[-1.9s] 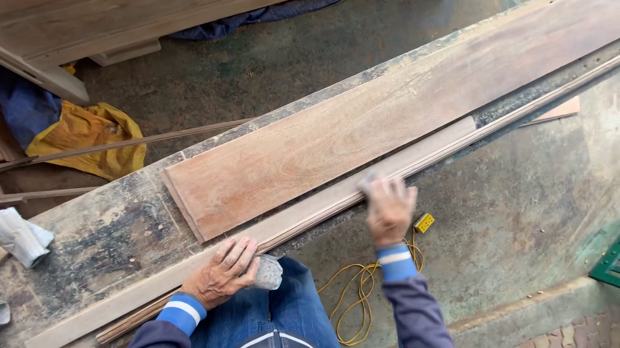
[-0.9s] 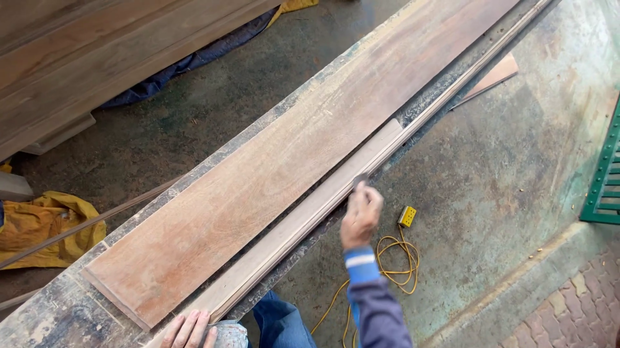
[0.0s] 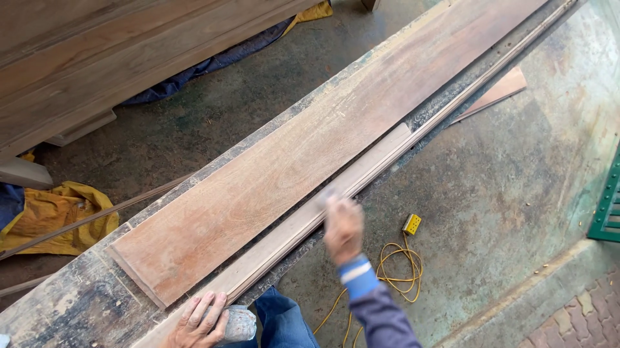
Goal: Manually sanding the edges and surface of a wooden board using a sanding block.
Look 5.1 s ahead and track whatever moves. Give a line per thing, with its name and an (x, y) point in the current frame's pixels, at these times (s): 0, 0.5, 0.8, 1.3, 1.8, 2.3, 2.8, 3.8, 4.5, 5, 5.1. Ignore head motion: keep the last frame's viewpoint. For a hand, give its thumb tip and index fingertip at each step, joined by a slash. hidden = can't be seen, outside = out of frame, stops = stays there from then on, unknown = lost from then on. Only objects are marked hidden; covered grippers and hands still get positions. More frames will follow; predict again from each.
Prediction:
flat grey sanding block: (326, 198) (280, 241) (343, 190) (359, 173) (334, 192) (363, 173) (314, 213) (315, 225) (320, 227) (316, 217) (316, 216)
curved grey folded sandpaper pad: (238, 324) (237, 327) (236, 324) (236, 323) (238, 322) (236, 323) (235, 322) (238, 320) (232, 317) (233, 310) (233, 311)
left hand: (222, 323)/(225, 313) (217, 334)/(225, 315) (217, 333)/(225, 313) (219, 333)/(223, 314) (218, 331)/(226, 311) (217, 333)/(224, 313) (214, 330)/(222, 312) (220, 328)/(227, 310) (212, 325)/(222, 305) (215, 320)/(223, 299) (214, 320)/(222, 299)
right hand: (331, 206)/(328, 205) (282, 247)/(275, 246) (333, 204)/(332, 203) (354, 184)/(354, 182) (332, 200)/(330, 193) (350, 184)/(348, 181) (312, 217)/(305, 214) (328, 240)/(308, 227) (315, 228)/(320, 224) (311, 219)/(314, 214) (310, 218)/(312, 215)

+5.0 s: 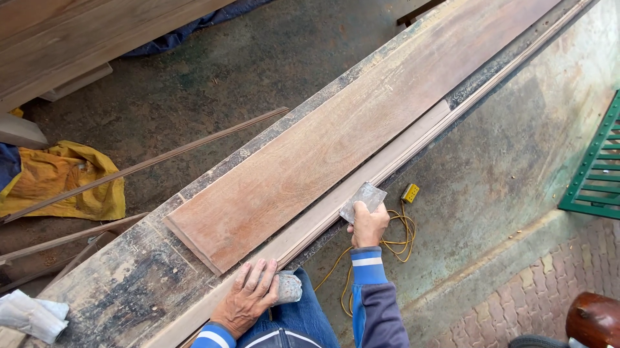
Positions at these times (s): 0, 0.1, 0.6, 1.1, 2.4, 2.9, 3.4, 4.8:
flat grey sanding block: (363, 201) (363, 200) (366, 194) (363, 201) (392, 184) (419, 161) (450, 147) (393, 182)
curved grey folded sandpaper pad: (287, 287) (286, 287) (288, 286) (287, 285) (288, 293) (286, 295) (287, 295) (291, 300)
left hand: (269, 296)/(276, 277) (268, 296)/(276, 277) (269, 294)/(276, 275) (269, 293)/(277, 274) (275, 287)/(274, 282) (273, 294)/(272, 287) (272, 296)/(273, 288) (273, 306)/(281, 289)
right hand: (358, 202)/(360, 197) (358, 202)/(359, 198) (359, 195)/(362, 194) (357, 205)/(364, 197) (392, 183)/(407, 177) (415, 161)/(430, 157) (439, 154)/(457, 148) (383, 191)/(390, 186)

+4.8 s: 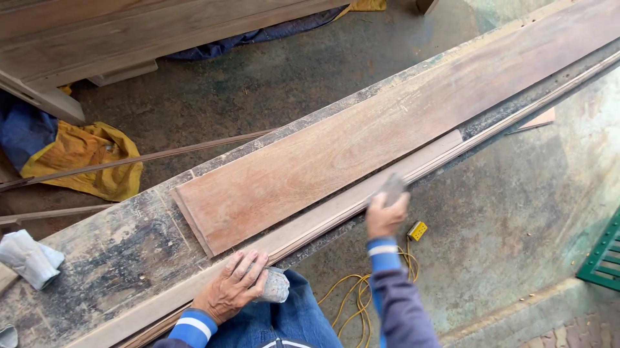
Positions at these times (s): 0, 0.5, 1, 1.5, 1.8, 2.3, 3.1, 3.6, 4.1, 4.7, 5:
flat grey sanding block: (390, 189) (347, 209) (342, 213) (367, 197) (322, 224) (308, 230) (385, 189) (387, 189) (435, 166) (406, 175) (394, 184)
right hand: (379, 197)/(387, 193) (347, 213)/(352, 210) (349, 212)/(351, 215) (370, 200)/(370, 205) (333, 218)/(337, 222) (320, 223)/(326, 218) (382, 195)/(385, 197) (395, 184)/(398, 187) (424, 171)/(427, 175) (416, 172)/(419, 176) (403, 182)/(405, 187)

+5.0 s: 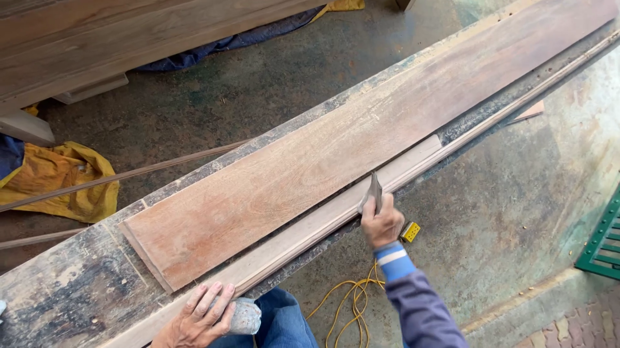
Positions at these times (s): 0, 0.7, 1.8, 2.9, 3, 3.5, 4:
flat grey sanding block: (372, 193) (387, 180) (383, 187) (399, 179) (348, 206) (284, 243) (267, 258)
right hand: (381, 191)/(384, 196) (391, 180)/(395, 186) (394, 182)/(398, 185) (385, 185)/(389, 190) (356, 203)/(361, 205) (291, 242)/(296, 239) (275, 255)/(280, 243)

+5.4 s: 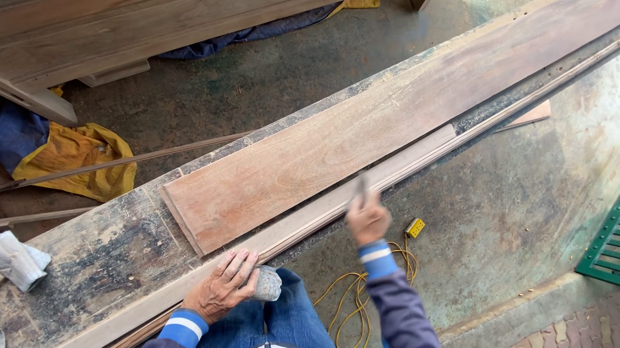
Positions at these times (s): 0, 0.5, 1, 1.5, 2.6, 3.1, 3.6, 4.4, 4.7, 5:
flat grey sanding block: (360, 190) (395, 183) (389, 181) (367, 182) (221, 222) stops
curved grey folded sandpaper pad: (265, 284) (265, 286) (265, 287) (268, 293) (282, 268) (323, 223) (343, 204) (373, 190) (370, 191) (364, 194)
right hand: (361, 196)/(367, 189) (381, 190)/(387, 192) (379, 189)/(382, 190) (353, 194)/(357, 193) (295, 276)/(297, 264) (319, 241)/(320, 227) (349, 216)/(348, 204) (381, 200)/(380, 190) (364, 210)/(364, 195) (362, 211)/(360, 202)

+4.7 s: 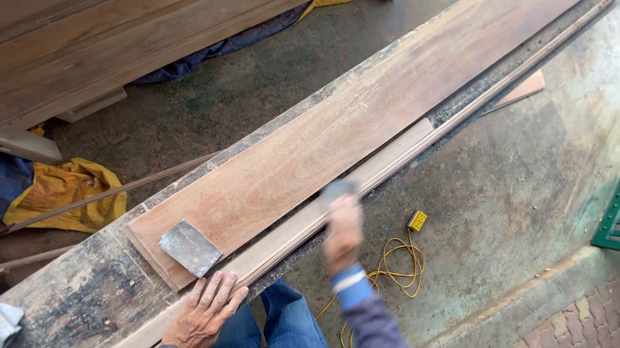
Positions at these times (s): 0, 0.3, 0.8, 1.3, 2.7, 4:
curved grey folded sandpaper pad: (339, 193) (333, 197) (310, 210) (312, 216) (396, 169) (386, 199)
left hand: (225, 309)/(242, 286) (221, 309)/(241, 285) (220, 307)/(240, 283) (217, 309)/(238, 286) (310, 242)/(330, 218) (306, 242)/(319, 216)
right hand: (336, 213)/(334, 198) (332, 216)/(329, 206) (312, 231)/(308, 218) (307, 234)/(307, 223) (387, 193)/(384, 175) (393, 199)/(390, 194)

